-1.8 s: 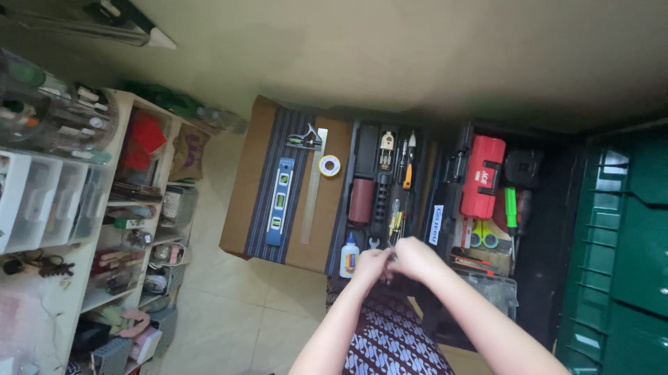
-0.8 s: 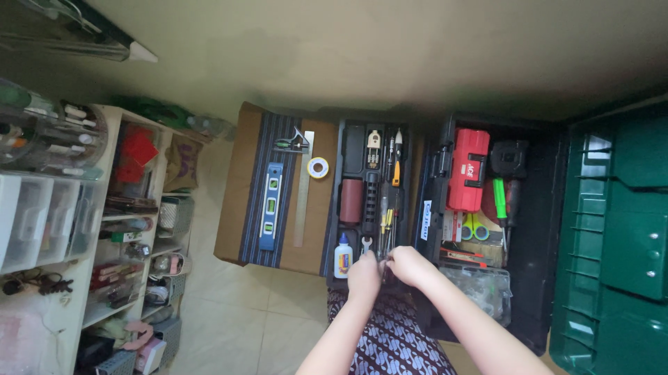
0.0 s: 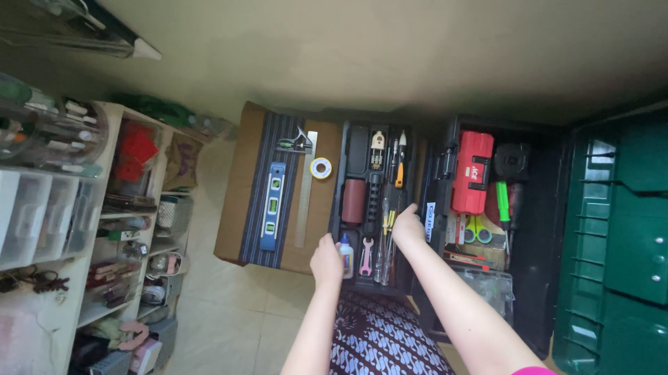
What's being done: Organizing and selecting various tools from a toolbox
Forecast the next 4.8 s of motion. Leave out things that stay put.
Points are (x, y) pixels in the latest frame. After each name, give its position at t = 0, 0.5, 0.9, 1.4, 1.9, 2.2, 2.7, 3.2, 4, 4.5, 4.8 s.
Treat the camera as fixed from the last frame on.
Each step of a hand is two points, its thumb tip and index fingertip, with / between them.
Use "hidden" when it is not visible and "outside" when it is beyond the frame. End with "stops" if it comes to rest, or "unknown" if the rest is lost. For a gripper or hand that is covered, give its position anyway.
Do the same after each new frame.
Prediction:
black tool tray: (375, 204) (379, 189) (379, 186) (373, 186) stops
smoky clear-handled screwdriver: (386, 266) (386, 266) (374, 260) (359, 253) (346, 247) (345, 246) (340, 246) (324, 227) (273, 165) (264, 163) (280, 153)
left hand: (337, 244)/(330, 237) (331, 215)/(324, 210) (328, 218)/(319, 209) (305, 230)/(282, 223) (317, 224)/(296, 211) (319, 223)/(298, 210) (319, 223)/(299, 211) (285, 217)/(262, 210) (287, 235)/(262, 211) stops
right hand: (405, 226)/(418, 207) (396, 216)/(413, 208) (373, 234)/(371, 233) (363, 252)/(365, 254) (363, 251)/(365, 252) (364, 252)/(366, 255) (366, 259)/(366, 254) (368, 236)/(363, 223) (318, 167)/(317, 158) (312, 166)/(312, 157) (330, 152)/(341, 135)

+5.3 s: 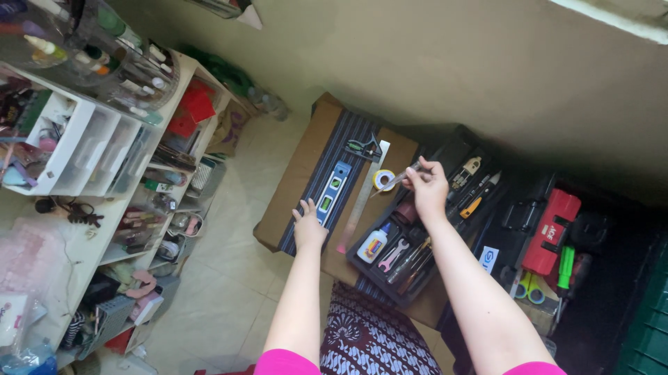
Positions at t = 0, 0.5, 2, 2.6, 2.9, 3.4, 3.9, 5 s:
smoky clear-handled screwdriver: (403, 175) (376, 182) (395, 199) (388, 207) (387, 205) (369, 207) (370, 207) (381, 176)
right hand: (410, 170)/(419, 162) (372, 184)/(373, 180) (396, 207)/(401, 199) (391, 218)/(391, 204) (387, 211)/(386, 199) (373, 213)/(372, 204) (369, 213)/(370, 204) (378, 181)/(381, 173)

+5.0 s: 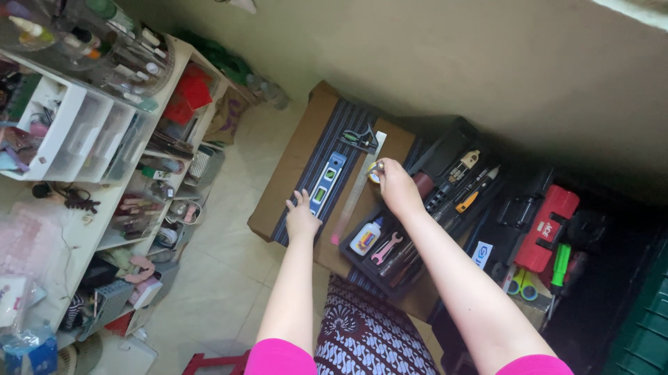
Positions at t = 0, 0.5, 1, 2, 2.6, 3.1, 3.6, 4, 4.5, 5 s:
smoky clear-handled screwdriver: (378, 168) (388, 154) (398, 158) (408, 267) (401, 270) stops
right hand: (375, 172)/(378, 164) (384, 157)/(387, 150) (399, 159)/(403, 150) (399, 293)/(398, 294) (396, 284)/(392, 278) (445, 228)/(453, 226) (446, 233)/(452, 224) (440, 234)/(446, 230) (447, 225)/(451, 223) (432, 224)/(442, 214)

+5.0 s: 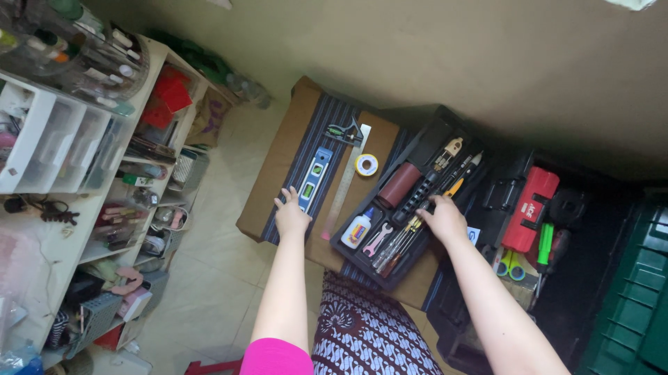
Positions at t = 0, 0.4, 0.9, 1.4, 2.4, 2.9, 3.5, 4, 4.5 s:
clear and yellow screwdriver: (417, 217) (418, 218) (423, 208) (374, 173) (354, 169) (351, 168) (353, 170) (420, 190) (423, 214)
right hand: (420, 210)/(430, 199) (418, 219)/(428, 202) (419, 208)/(424, 193) (370, 176)/(370, 168) (351, 173)/(353, 168) (347, 171)/(349, 167) (350, 175)/(351, 171) (423, 180)/(429, 180) (425, 205)/(432, 205)

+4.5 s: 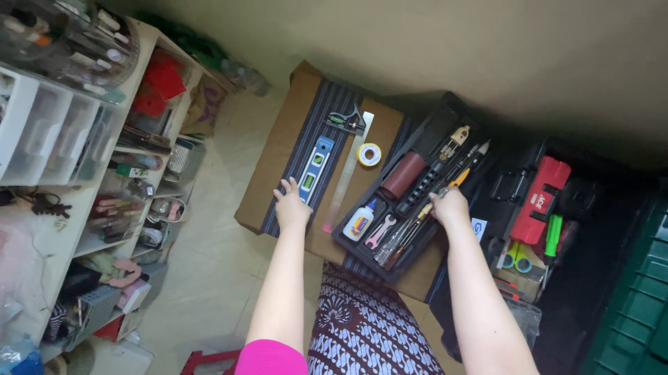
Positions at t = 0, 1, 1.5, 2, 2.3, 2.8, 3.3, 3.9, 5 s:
clear tester screwdriver with silver cap: (387, 247) (387, 247) (381, 256) (379, 257) (389, 215) (365, 164) (353, 162) (351, 160) (361, 163)
right hand: (431, 196)/(438, 197) (387, 248)/(390, 250) (382, 255)/(383, 254) (378, 260)/(378, 253) (384, 224)/(382, 207) (365, 169)/(363, 155) (353, 168)/(350, 158) (350, 169)/(348, 157) (360, 169)/(358, 157)

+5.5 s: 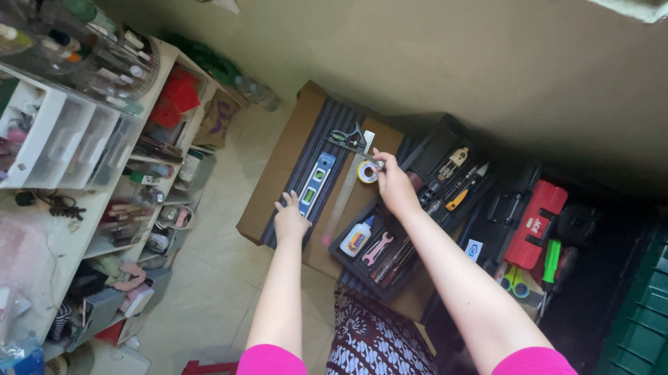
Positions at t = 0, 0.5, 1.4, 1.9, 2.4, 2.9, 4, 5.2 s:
clear tester screwdriver with silver cap: (374, 160) (372, 170) (384, 153) (364, 155) (367, 156) (389, 154) (380, 153) (421, 157)
right hand: (374, 170)/(375, 158) (380, 175)/(376, 165) (388, 150)/(398, 136) (365, 162)/(368, 151) (362, 163)/(370, 145) (395, 144)/(394, 144) (371, 153)/(375, 148) (449, 158)/(440, 130)

